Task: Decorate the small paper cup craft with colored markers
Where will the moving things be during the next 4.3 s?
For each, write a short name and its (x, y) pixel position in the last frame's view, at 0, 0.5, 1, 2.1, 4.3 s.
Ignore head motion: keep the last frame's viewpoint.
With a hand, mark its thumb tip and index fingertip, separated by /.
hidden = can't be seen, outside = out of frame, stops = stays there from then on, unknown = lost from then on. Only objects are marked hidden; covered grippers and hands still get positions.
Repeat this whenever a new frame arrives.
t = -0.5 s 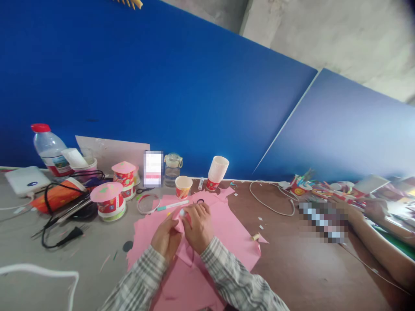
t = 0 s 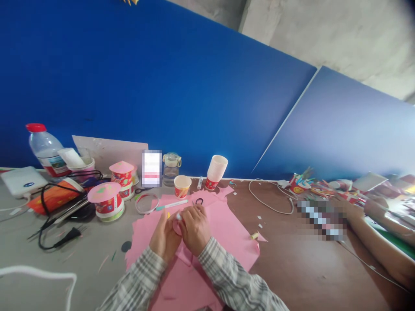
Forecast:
pink paper cone: (177, 224) (182, 224) (178, 221) (184, 218) (204, 199)
left hand: (166, 208)/(183, 208) (168, 211)/(186, 205) (160, 208)/(183, 206) (182, 219)/(180, 217) (188, 189)/(180, 180)
right hand: (179, 219)/(177, 220) (187, 212)/(184, 216) (180, 217)/(178, 220) (194, 206)/(193, 206) (211, 191)/(209, 197)

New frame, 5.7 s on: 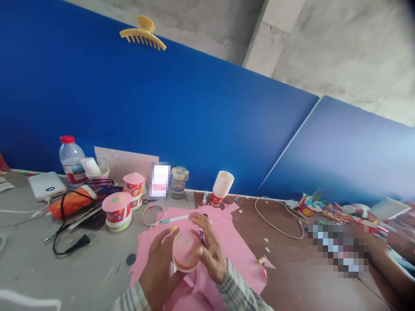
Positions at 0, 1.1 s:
right hand: (198, 247)/(191, 222) (189, 242)/(179, 231)

